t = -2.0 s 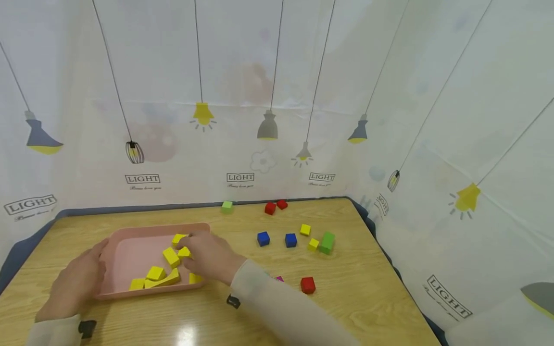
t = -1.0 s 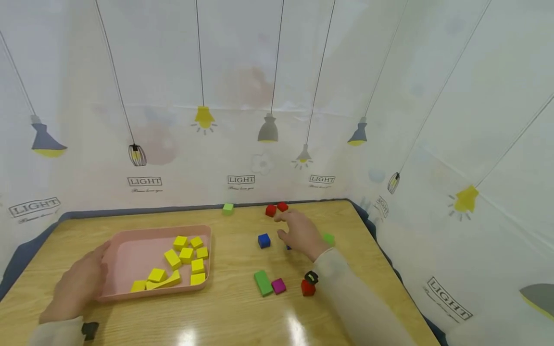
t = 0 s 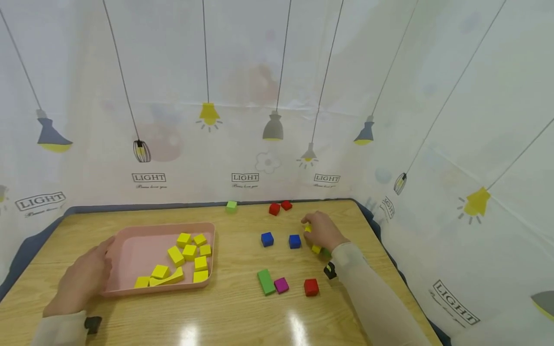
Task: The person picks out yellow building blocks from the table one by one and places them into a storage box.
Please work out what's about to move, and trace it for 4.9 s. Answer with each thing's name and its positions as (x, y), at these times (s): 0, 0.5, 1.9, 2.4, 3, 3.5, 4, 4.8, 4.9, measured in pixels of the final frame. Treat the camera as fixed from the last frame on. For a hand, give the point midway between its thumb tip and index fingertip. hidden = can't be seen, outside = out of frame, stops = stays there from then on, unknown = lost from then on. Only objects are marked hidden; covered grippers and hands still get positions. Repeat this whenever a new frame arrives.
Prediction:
yellow cube block: (308, 229) (307, 230) (276, 224) (256, 231) (226, 242) (199, 257) (185, 264) (188, 267) (189, 267)
right hand: (302, 226) (302, 228) (272, 222) (253, 229) (226, 241) (201, 254) (186, 262) stops

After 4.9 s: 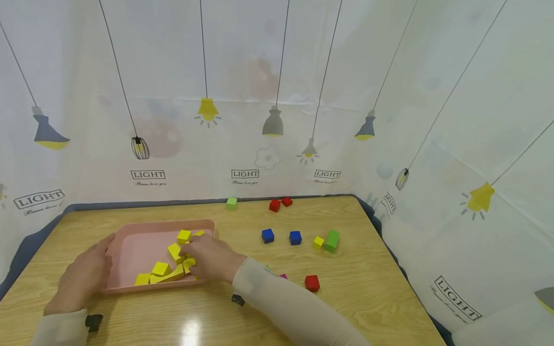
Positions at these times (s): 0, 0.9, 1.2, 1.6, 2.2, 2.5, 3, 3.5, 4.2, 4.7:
small yellow cube block: (319, 242) (319, 242) (319, 242) (319, 242) (319, 242) (319, 242) (318, 242) (318, 242) (306, 236) (281, 233)
right hand: (191, 259) (232, 247) (248, 243) (274, 235) (303, 232) (307, 236) (312, 240) (312, 241) (301, 236) (278, 233)

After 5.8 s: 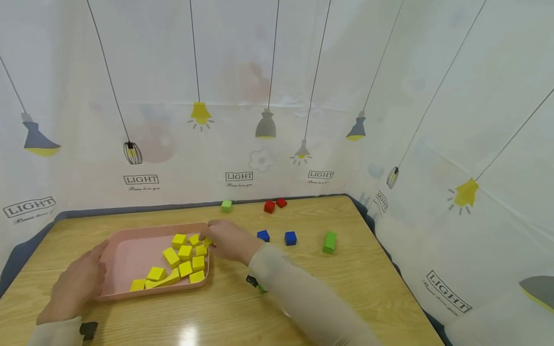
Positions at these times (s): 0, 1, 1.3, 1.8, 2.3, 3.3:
small yellow cube block: (208, 241) (156, 265) stops
right hand: (209, 243) (159, 261) (159, 260) (164, 261) (184, 249) (254, 225)

